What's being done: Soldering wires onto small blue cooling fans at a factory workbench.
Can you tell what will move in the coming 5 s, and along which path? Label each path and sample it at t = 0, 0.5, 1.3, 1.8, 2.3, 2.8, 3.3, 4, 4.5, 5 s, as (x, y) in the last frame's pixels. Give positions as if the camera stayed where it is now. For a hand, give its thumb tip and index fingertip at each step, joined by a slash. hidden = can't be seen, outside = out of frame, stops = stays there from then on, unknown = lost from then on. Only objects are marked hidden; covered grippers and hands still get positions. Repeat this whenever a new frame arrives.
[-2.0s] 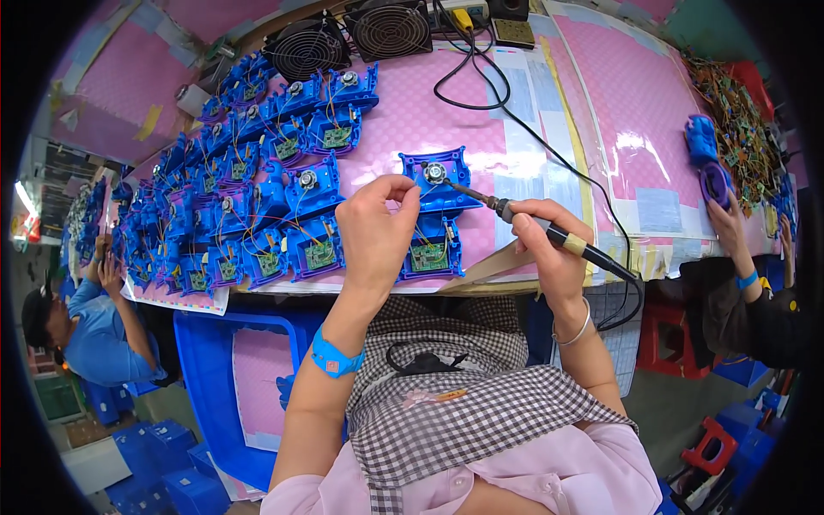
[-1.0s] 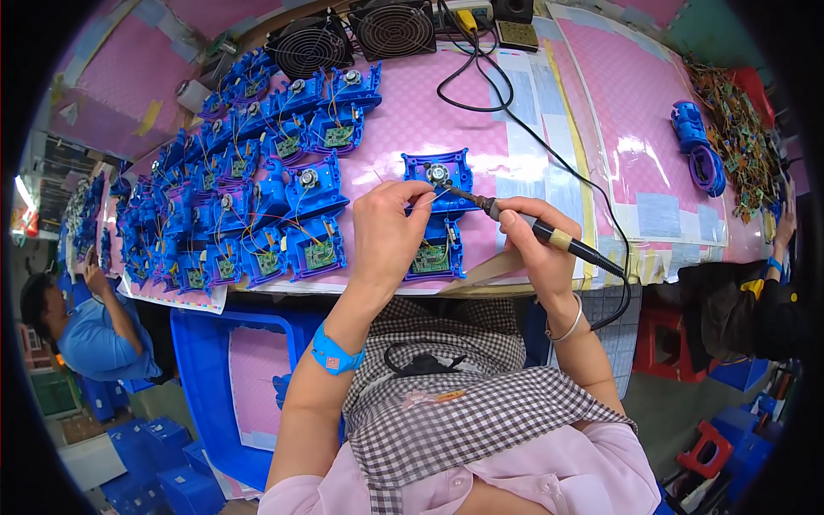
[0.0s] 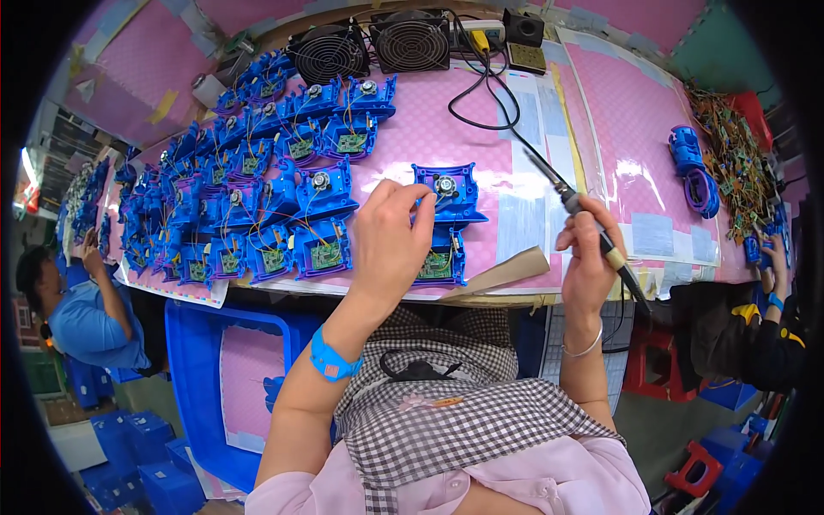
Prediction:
soldering iron: (586, 219) (627, 214) (709, 227) (697, 237) (530, 184) (517, 199) (589, 235) (538, 246) (529, 252) (554, 241)
blue shell half with circuit board: (440, 260) (392, 225) hidden hidden hidden hidden hidden hidden hidden hidden
blue shell half with speaker: (700, 188) (700, 188) (720, 191) (699, 199) (465, 193) (479, 170) (460, 194) stops
blue shell half with circuit board: (699, 201) (699, 201) (706, 192) (684, 208) (447, 247) (433, 257) (447, 261) stops
left hand: (431, 201)/(424, 193) (438, 239)/(433, 235) (238, 256)/(247, 297) (345, 313)/(351, 320) (397, 260)/(390, 254) (420, 277)/(395, 286) (374, 223)/(375, 218) (430, 209)/(433, 203) (436, 208)/(439, 202) (456, 209)/(460, 195)
right hand: (581, 216)/(579, 198) (628, 204)/(621, 185) (712, 195)/(724, 195) (690, 213)/(710, 215) (483, 190)/(510, 169) (493, 200)/(510, 194) (613, 224)/(580, 196) (522, 237)/(516, 224) (520, 247)/(517, 234) (535, 232)/(532, 222)

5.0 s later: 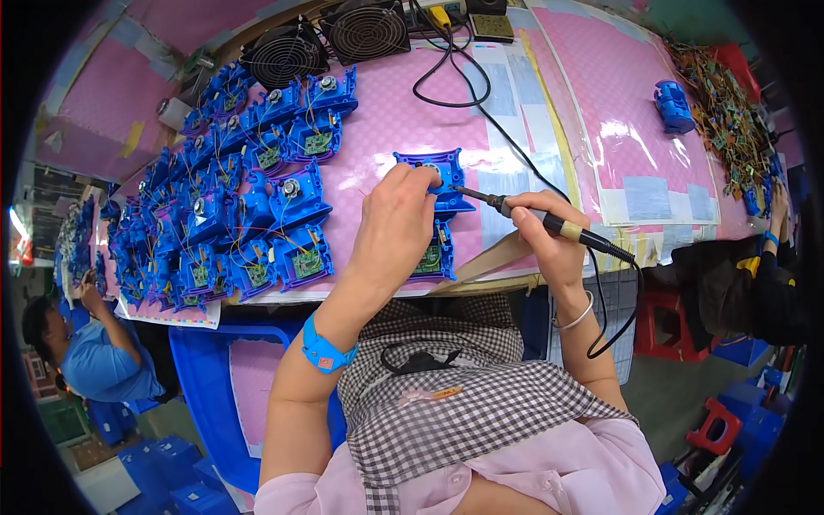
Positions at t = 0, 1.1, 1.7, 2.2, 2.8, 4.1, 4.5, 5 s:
left hand: (430, 196)/(432, 182) (413, 226)/(403, 220) (434, 202)/(432, 192) (434, 202)/(432, 192) (433, 200)/(433, 194) (382, 196)/(371, 201) (411, 189)/(405, 189) (423, 193)/(420, 185)
right hand: (517, 210)/(512, 200) (516, 211)/(511, 201) (521, 211)/(516, 201) (515, 212)/(510, 202) (532, 214)/(527, 204) (534, 211)/(527, 198) (513, 216)/(507, 202) (501, 211)/(496, 198)

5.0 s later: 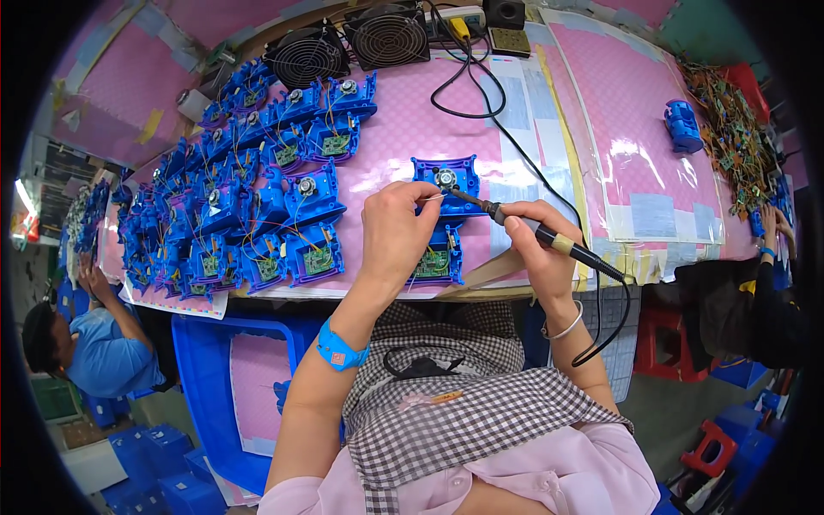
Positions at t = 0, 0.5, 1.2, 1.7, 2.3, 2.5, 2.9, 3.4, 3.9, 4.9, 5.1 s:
soldering iron: (530, 228) (530, 229) (582, 224) (607, 198) (605, 181) (615, 180) (686, 172) (682, 147) (546, 175) (507, 226) (503, 182)
blue shell half with speaker: (447, 184) (447, 184) (447, 184) (454, 184) (128, 248) (137, 220) hidden hidden hidden hidden hidden
blue shell half with circuit board: (435, 256) (435, 256) (435, 256) (396, 237) (124, 283) (127, 262) hidden hidden hidden hidden hidden
blue shell half with speaker: (682, 126) (682, 126) (682, 126) (682, 126) (682, 126) (682, 126) (682, 126) (678, 127) (487, 170) (447, 204) (428, 213)
blue shell half with circuit board: hidden hidden hidden hidden hidden hidden hidden hidden (471, 192) (434, 238) (420, 248)
left hand: (435, 199)/(433, 191) (437, 200)/(433, 191) (437, 193)/(431, 188) (462, 224)/(457, 217) (135, 268)/(129, 261) (144, 230)/(141, 225) (136, 245)/(124, 241) (160, 347)/(187, 375) (420, 207)/(417, 193) (416, 227)/(398, 227) (413, 260)/(393, 260)
right hand: (510, 221)/(506, 208) (511, 224)/(505, 212) (572, 208)/(565, 193) (613, 192)/(602, 174) (612, 176)/(603, 158) (625, 176)/(616, 156) (691, 149)/(680, 133) (673, 133)/(693, 134) (519, 197)/(533, 189) (458, 255)/(498, 236) (448, 203)/(478, 184)

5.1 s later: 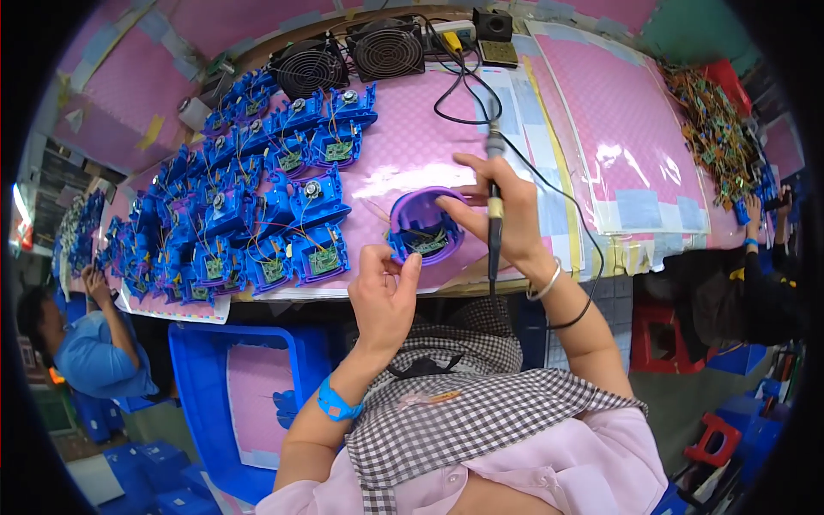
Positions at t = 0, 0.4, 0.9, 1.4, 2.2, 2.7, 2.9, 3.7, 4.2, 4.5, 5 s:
soldering iron: (496, 180) (498, 221) (509, 169) (521, 228) (513, 236) (508, 240) (502, 244) (527, 229) stops
blue shell half with speaker: (427, 212) (434, 203) (449, 173) (430, 193) stops
blue shell half with circuit board: (422, 243) (425, 244) (405, 280) (427, 255) stops
left hand: (415, 258)/(395, 259) (413, 255)/(393, 267) (397, 314)/(379, 313) (393, 287)/(371, 280) (405, 219)/(409, 212) (405, 213)/(408, 207) (406, 213)/(408, 206) (427, 209)/(423, 199) (430, 208)/(426, 196) (370, 208)/(356, 197) (408, 202)/(401, 198)
right hand: (446, 202)/(473, 183) (449, 230)/(476, 240) (471, 173)/(501, 164) (479, 234)/(496, 231) unknown

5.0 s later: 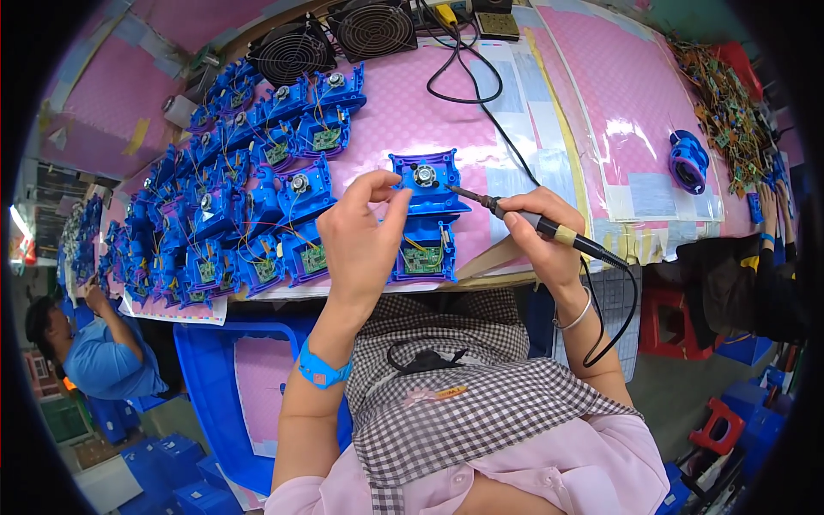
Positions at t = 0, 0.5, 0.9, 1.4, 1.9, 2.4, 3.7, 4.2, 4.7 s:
soldering iron: (532, 221) (535, 220) (538, 221) (542, 222) (545, 219) (539, 220) (512, 223) (549, 220) (606, 188)
blue shell half with circuit board: (422, 252) (422, 252) (422, 252) (422, 252) (422, 252) (422, 252) (422, 252) (422, 252) (396, 223)
left hand: (402, 192)/(395, 188) (434, 201)/(429, 191) (434, 201)/(428, 191) (434, 200)/(430, 191) (422, 198)/(418, 188) (384, 207)/(373, 206) (412, 198)/(410, 190) (413, 197)/(411, 191) (462, 222)/(444, 222)
right hand: (512, 218)/(505, 203) (513, 216)/(508, 202) (516, 217)/(511, 203) (521, 217)/(516, 204) (526, 212)/(523, 197) (514, 217)/(512, 203) (489, 220)/(487, 203) (530, 209)/(525, 194) (610, 181)/(602, 159)

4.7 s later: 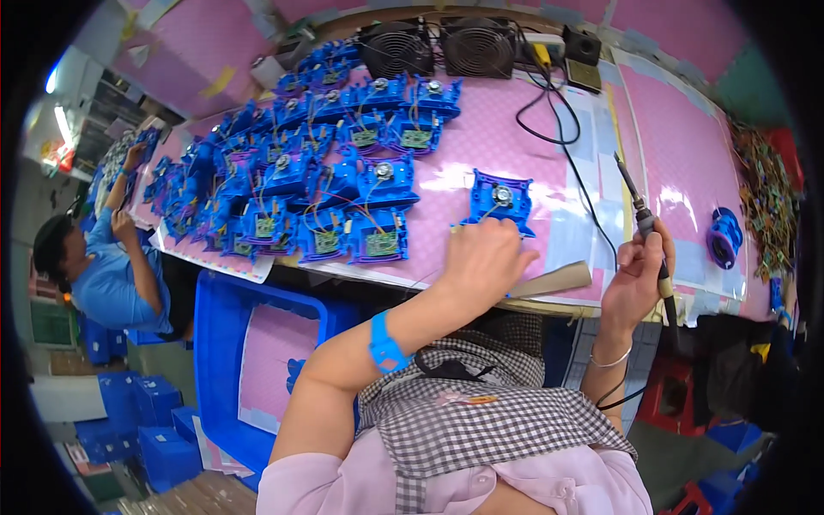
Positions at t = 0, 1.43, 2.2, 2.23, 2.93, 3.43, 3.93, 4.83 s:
soldering iron: (651, 245) (740, 263) (596, 226) (586, 223) (549, 212) (613, 262) (576, 256) (602, 256)
blue shell half with speaker: (726, 233) (734, 241) (546, 203) (537, 206) (514, 171) (510, 201) stops
blue shell half with circuit board: (721, 248) (720, 244) (542, 239) (533, 239) (486, 253) (491, 261) stops
left hand: (523, 246)/(507, 243) (189, 199)/(186, 226) (483, 247)/(474, 247) (482, 247)/(473, 246) (464, 264)/(444, 274) (432, 212)/(444, 198) (479, 212)/(481, 205) (495, 219)/(500, 210)
right hand: (656, 240)/(653, 219) (734, 241)/(746, 247) (569, 226)/(582, 212) (558, 227)/(570, 211) (538, 215)/(535, 205) (618, 248)/(595, 226) (556, 248)/(557, 234) (586, 243)/(583, 232)

